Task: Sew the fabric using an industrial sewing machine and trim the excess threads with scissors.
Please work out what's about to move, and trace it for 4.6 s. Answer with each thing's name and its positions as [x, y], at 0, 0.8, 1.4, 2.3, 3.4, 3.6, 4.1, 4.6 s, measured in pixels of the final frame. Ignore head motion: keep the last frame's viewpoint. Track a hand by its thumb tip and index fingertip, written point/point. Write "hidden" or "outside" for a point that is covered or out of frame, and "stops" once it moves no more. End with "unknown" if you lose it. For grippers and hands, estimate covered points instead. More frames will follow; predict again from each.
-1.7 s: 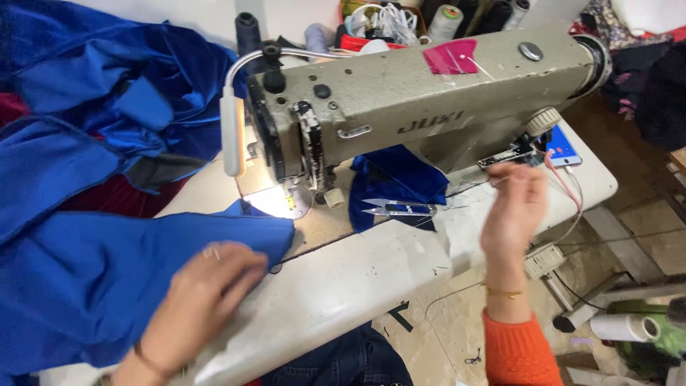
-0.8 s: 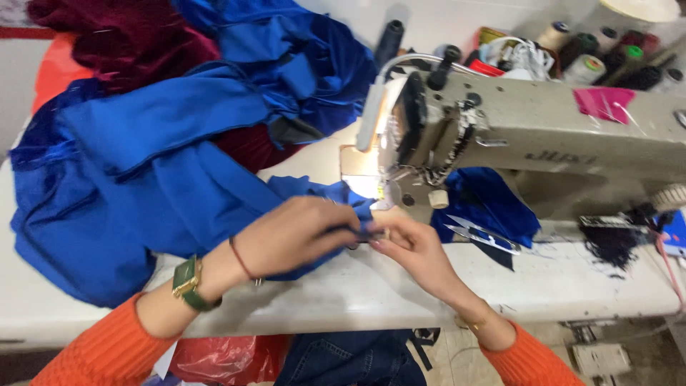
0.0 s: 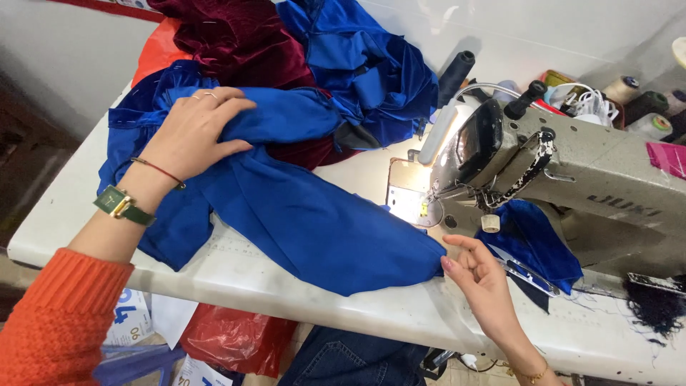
blue velvet garment, inside out: [295, 204] [288, 151] [371, 243] [375, 256] [403, 298] [416, 305] stops
left hand: [248, 145]/[252, 103] [253, 51]/[248, 60] [481, 256]/[453, 266] [494, 284]/[486, 286] [458, 275]/[460, 259] [485, 286]/[494, 264] [499, 292]/[493, 296] [496, 298]/[486, 300]
right hand: [446, 260]/[443, 241] [357, 264]/[349, 247] [489, 302]/[476, 263] [496, 293]/[495, 292] [536, 280]/[529, 279] [562, 282]/[555, 279] [552, 292]/[549, 278] [497, 304]/[508, 271]

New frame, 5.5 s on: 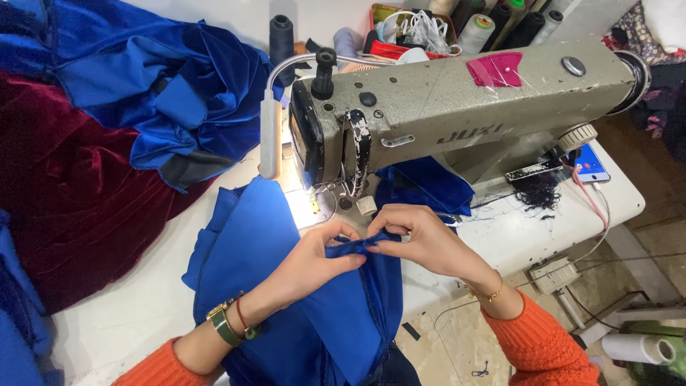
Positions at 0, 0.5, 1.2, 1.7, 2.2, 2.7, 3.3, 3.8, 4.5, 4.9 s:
blue velvet garment, inside out: [300, 295] [297, 293] [298, 291] [299, 290] [311, 286] [302, 285] stops
hand sewing needle with thread: hidden hidden hidden hidden hidden hidden hidden [419, 278] [419, 280] [421, 226]
left hand: [363, 256]/[364, 243] [352, 257]/[367, 256] [371, 259]/[388, 264] [369, 267]/[358, 240] [319, 244]/[326, 252] [407, 257]/[404, 240] [401, 258]/[395, 270] [408, 271]/[397, 270] [399, 256]/[388, 269] [396, 253]/[389, 261]
right hand: [375, 250]/[366, 239] [382, 252]/[375, 255] [381, 254]/[376, 256] [376, 264]/[379, 266] [411, 252]/[419, 255] [407, 264]/[402, 264] [407, 252]/[396, 234] [404, 258]/[402, 255] [406, 256]/[404, 256] [434, 249]/[425, 236]

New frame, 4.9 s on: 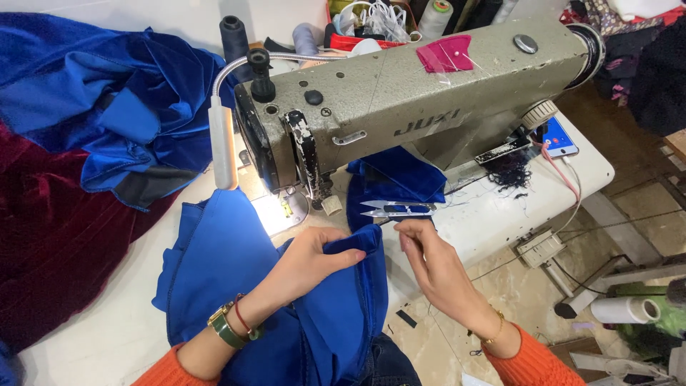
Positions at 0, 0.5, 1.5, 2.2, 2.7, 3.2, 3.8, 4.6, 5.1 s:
hand sewing needle with thread: [390, 222] [374, 255] [378, 255] hidden hidden [391, 273] [386, 252] hidden hidden
left hand: [366, 253]/[360, 262] [364, 251]/[357, 262] [362, 261]/[355, 267] [371, 270]/[369, 274] [355, 273]/[353, 266] [350, 270]/[349, 272] [339, 269]/[344, 260] [350, 278]/[362, 259] [355, 285]/[363, 259]
right hand: [405, 244]/[395, 231] [385, 258]/[381, 258] [371, 254]/[388, 260] [374, 259]/[392, 259] [400, 275]/[381, 272] [417, 276]/[408, 269] [398, 244]/[405, 246] [378, 241]/[401, 249] [378, 261]/[386, 255]

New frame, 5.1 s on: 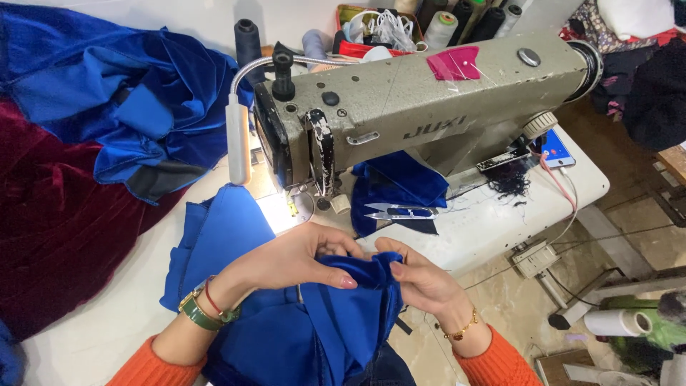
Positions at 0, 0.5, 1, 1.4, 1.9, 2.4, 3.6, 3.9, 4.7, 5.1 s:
blue velvet garment, inside out: [284, 300] [284, 301] [285, 304] [303, 302] [281, 324] [285, 322] [297, 305] stops
hand sewing needle with thread: hidden [370, 282] [374, 277] [377, 272] [381, 266] [383, 267] [394, 240] [394, 243] [395, 254] [383, 264]
left hand: [363, 289]/[370, 264] [355, 288]/[358, 254] [360, 290]/[357, 260] [324, 267]/[325, 259] [266, 320]/[269, 312] [349, 280]/[349, 284] [352, 271]/[357, 262] [365, 275]/[323, 275] [348, 284]/[346, 278] [350, 280]/[351, 275]
right hand: [383, 267]/[390, 261] [401, 288]/[374, 278] [395, 285]/[392, 286] [470, 231]/[457, 241] [405, 245]/[395, 253] [399, 244]/[386, 252] [414, 224]/[406, 225] [381, 254]/[368, 241] [403, 236]/[404, 236] [402, 240]/[400, 230]

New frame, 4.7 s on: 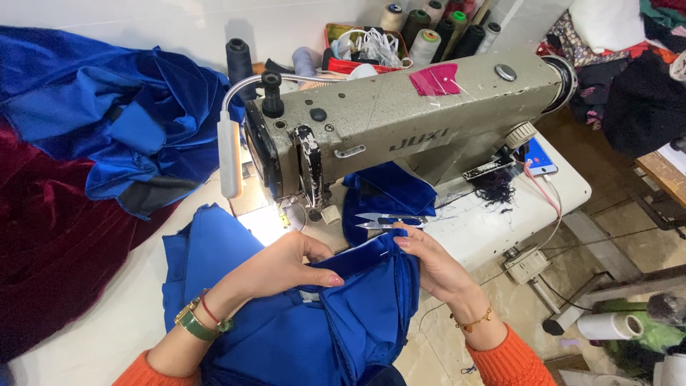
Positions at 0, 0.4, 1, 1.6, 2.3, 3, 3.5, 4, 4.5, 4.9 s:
hand sewing needle with thread: [384, 253] [373, 263] [386, 252] [378, 250] hidden hidden hidden hidden hidden hidden
left hand: [339, 283]/[338, 278] [340, 279]/[342, 275] [338, 278]/[337, 268] [350, 292]/[347, 283] [342, 287]/[306, 286] [346, 285]/[327, 287] [344, 284]/[305, 275] [352, 279]/[313, 275] [352, 274]/[322, 278] [352, 271]/[345, 274]
right hand: [390, 235]/[392, 235] [391, 240]/[389, 230] [403, 227]/[396, 218] [399, 238]/[407, 242] [396, 243]/[389, 231] [367, 256]/[363, 251] [380, 244]/[376, 242] [381, 250]/[380, 250] [382, 249]/[386, 257] [380, 243]/[383, 248]

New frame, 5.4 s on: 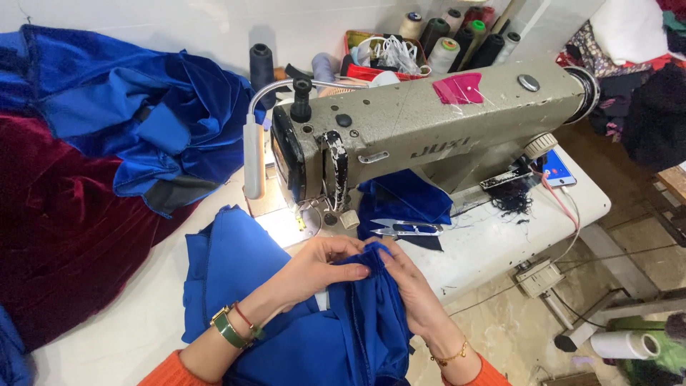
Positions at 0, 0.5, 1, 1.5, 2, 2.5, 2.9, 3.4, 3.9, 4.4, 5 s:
hand sewing needle with thread: hidden [377, 253] [382, 252] [380, 251] [480, 237] [578, 224] [635, 217] hidden hidden hidden hidden
left hand: [370, 269]/[370, 270] [369, 259]/[368, 267] [373, 260]/[365, 271] [373, 262]/[359, 271] [370, 265]/[357, 273] [357, 265]/[351, 266] [358, 264]/[348, 266] [380, 277]/[381, 277] [352, 294]/[367, 280] [353, 250]/[356, 252] [379, 245]/[378, 253]
right hand: [380, 252]/[371, 241] [384, 262]/[379, 256] [389, 257]/[384, 256] [385, 257]/[380, 257] [460, 243]/[454, 244] [635, 219]/[636, 224] outside/[683, 232] [433, 271]/[436, 282] [469, 250]/[468, 258] [436, 247]/[437, 253] [418, 226]/[410, 225]

